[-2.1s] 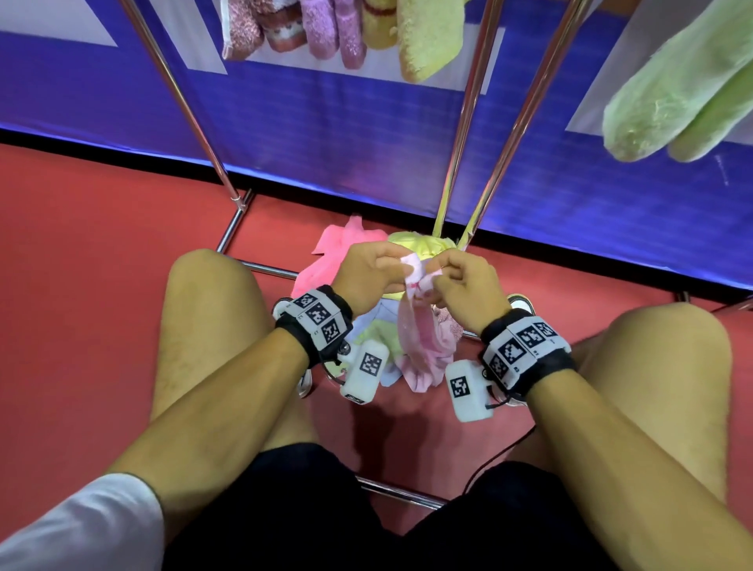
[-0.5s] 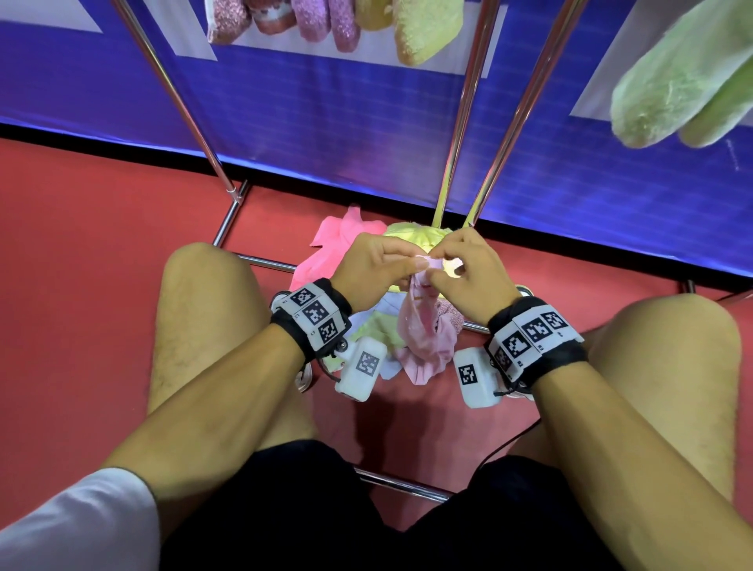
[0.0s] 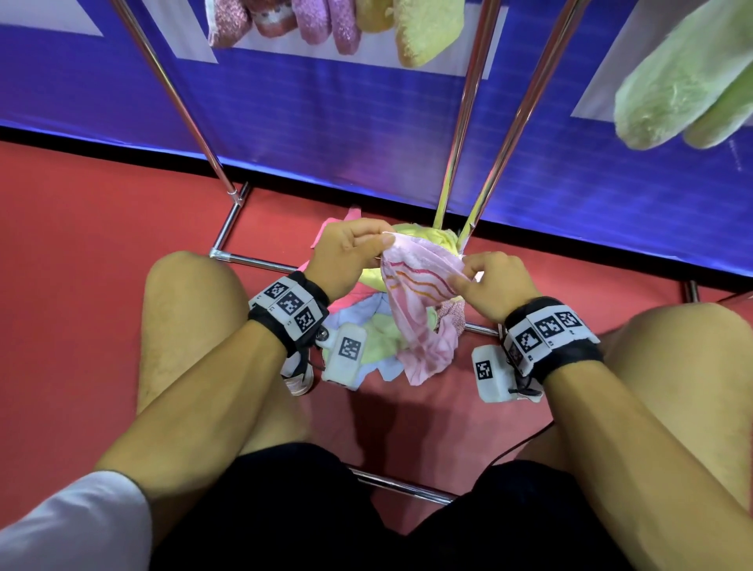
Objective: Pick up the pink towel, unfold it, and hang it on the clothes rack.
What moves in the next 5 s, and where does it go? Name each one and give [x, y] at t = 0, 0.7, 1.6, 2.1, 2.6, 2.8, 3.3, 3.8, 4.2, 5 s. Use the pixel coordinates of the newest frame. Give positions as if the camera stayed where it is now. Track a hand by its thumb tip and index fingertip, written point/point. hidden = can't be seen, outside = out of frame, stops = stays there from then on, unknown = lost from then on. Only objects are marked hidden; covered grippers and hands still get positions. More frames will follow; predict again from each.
pink striped towel: [419, 304] [422, 300] [426, 302] [425, 321] [425, 322] [425, 323] [427, 329] [431, 317] [424, 304] [429, 151]
left hand: [391, 239]/[397, 239] [361, 231]/[371, 231] [386, 242]/[391, 245] [414, 252]/[419, 248] [415, 257]/[424, 245] [415, 257]/[424, 248] [426, 288]/[428, 271] [414, 273]/[422, 247] [395, 247]/[397, 231] outside
right hand: [452, 280]/[466, 292] [464, 249]/[479, 236] [469, 247]/[467, 236] [430, 267]/[423, 263] [429, 259]/[430, 260] [428, 261]/[430, 261] [425, 271]/[439, 275] [447, 278]/[437, 240] [427, 250]/[443, 249] outside

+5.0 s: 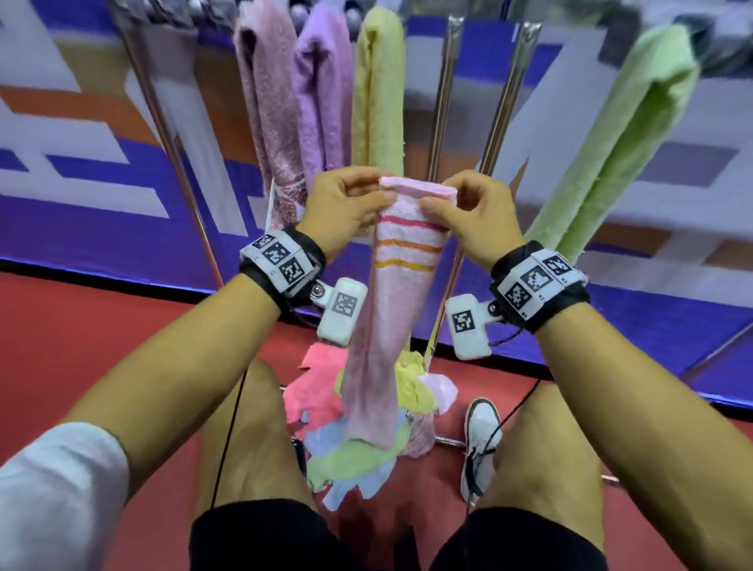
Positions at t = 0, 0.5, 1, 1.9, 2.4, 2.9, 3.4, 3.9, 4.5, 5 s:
pink striped towel: [388, 312] [418, 174] [464, 147] [441, 98] [494, 86] [617, 119] outside [747, 135] [707, 163] [682, 184]
left hand: [391, 202]/[389, 183] outside [514, 28]/[506, 55] [481, 26]/[478, 61] [520, 6]/[529, 42] [652, 36]/[618, 79] outside outside [726, 70]/[752, 43] [723, 102]/outside
right hand: [423, 203]/[436, 200] outside outside [461, 25]/[457, 74] [542, 2]/[529, 29] [687, 46]/[706, 37] outside outside outside [738, 104]/[744, 35]

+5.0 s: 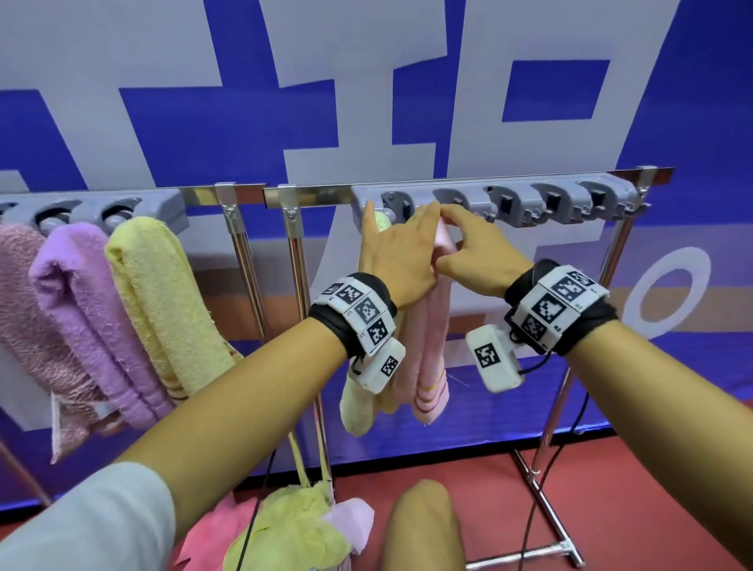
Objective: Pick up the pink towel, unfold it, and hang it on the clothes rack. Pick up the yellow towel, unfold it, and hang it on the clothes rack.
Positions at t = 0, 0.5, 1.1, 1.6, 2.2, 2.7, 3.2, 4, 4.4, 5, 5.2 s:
pink striped towel: [429, 324] [427, 324] [431, 333] [420, 286] [420, 286] hidden hidden hidden hidden hidden hidden
yellow towel: [288, 532] [288, 532] [288, 532] [288, 532] [288, 532] [288, 532] [288, 532] [284, 522] [259, 552] [250, 515] [257, 517]
left hand: [432, 259]/[434, 211] [396, 297]/[443, 224] [418, 304]/[421, 239] [302, 362]/[297, 308] [215, 511]/[215, 454] [206, 532]/[197, 510] [199, 540]/[197, 523] [210, 544]/[209, 528] [231, 558]/[233, 511] [223, 483]/[228, 498] [227, 493]/[224, 496]
right hand: [439, 262]/[426, 213] [447, 254]/[438, 203] [422, 247]/[425, 222] [299, 352]/[285, 313] [245, 488]/[244, 447] [246, 534]/[247, 517] [256, 568]/[254, 567] [267, 552]/[264, 552] [237, 536]/[235, 528] [246, 541]/[247, 511] [253, 510]/[252, 502]

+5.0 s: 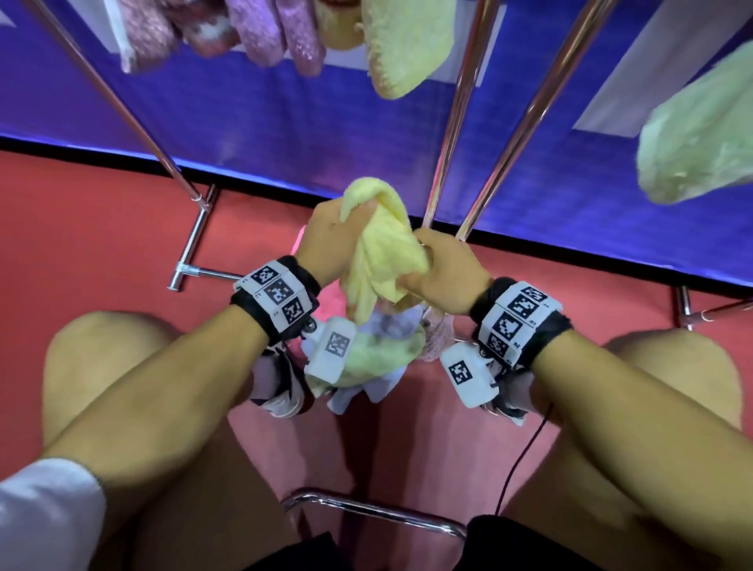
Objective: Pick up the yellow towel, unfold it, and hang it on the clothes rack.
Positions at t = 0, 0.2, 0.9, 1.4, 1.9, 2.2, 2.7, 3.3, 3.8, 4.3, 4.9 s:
yellow towel: [381, 250] [388, 254] [399, 260] [399, 279] [400, 280] [397, 283] [396, 285] [401, 294] stops
left hand: [376, 203]/[377, 225] [379, 218]/[367, 220] [374, 219]/[385, 214] [358, 238]/[368, 229] [299, 242]/[320, 240] [303, 232]/[316, 225] [362, 237]/[378, 231] [400, 232]/[412, 224] [395, 225]/[407, 220] [398, 222]/[412, 218] [400, 226]/[415, 219]
right hand: [395, 282]/[397, 248] [409, 252]/[407, 241] [420, 236]/[435, 242] [451, 239]/[449, 241] [479, 231]/[484, 244] [485, 225]/[484, 234] [456, 235]/[432, 237] [400, 234]/[411, 234] [408, 215]/[428, 223] [410, 218]/[430, 225] [407, 223]/[427, 229]

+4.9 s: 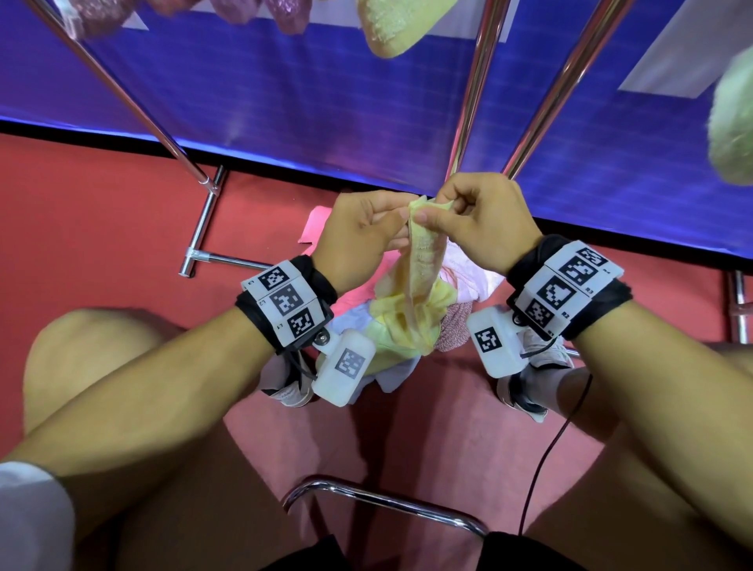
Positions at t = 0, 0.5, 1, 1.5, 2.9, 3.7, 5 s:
yellow towel: [416, 285] [411, 288] [408, 279] [398, 255] [414, 262] [416, 276] [416, 279]
left hand: [406, 214]/[424, 205] [416, 233]/[423, 212] [398, 204]/[402, 196] [344, 189]/[351, 185] [382, 202]/[384, 202] [414, 206]/[425, 200] [417, 222]/[423, 201]
right hand: [415, 210]/[438, 216] [411, 213]/[432, 223] [439, 238]/[443, 238] [459, 219]/[474, 232] [468, 207]/[452, 202] [424, 214]/[427, 208] [442, 236]/[445, 233]

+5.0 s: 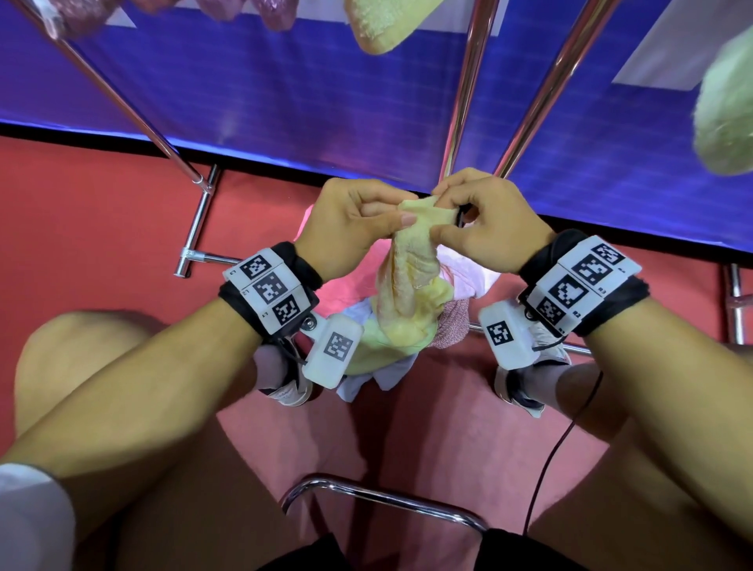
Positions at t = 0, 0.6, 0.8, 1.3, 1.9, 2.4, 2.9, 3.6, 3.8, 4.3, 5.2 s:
yellow towel: [409, 277] [412, 257] [410, 258] [405, 248] hidden hidden hidden hidden hidden hidden hidden
left hand: [409, 220]/[416, 199] [388, 197]/[391, 189] [381, 193]/[386, 184] [345, 120]/[352, 105] unknown
right hand: [435, 233]/[438, 231] [434, 217]/[436, 180] [434, 201]/[447, 203] [443, 118]/[464, 119] unknown

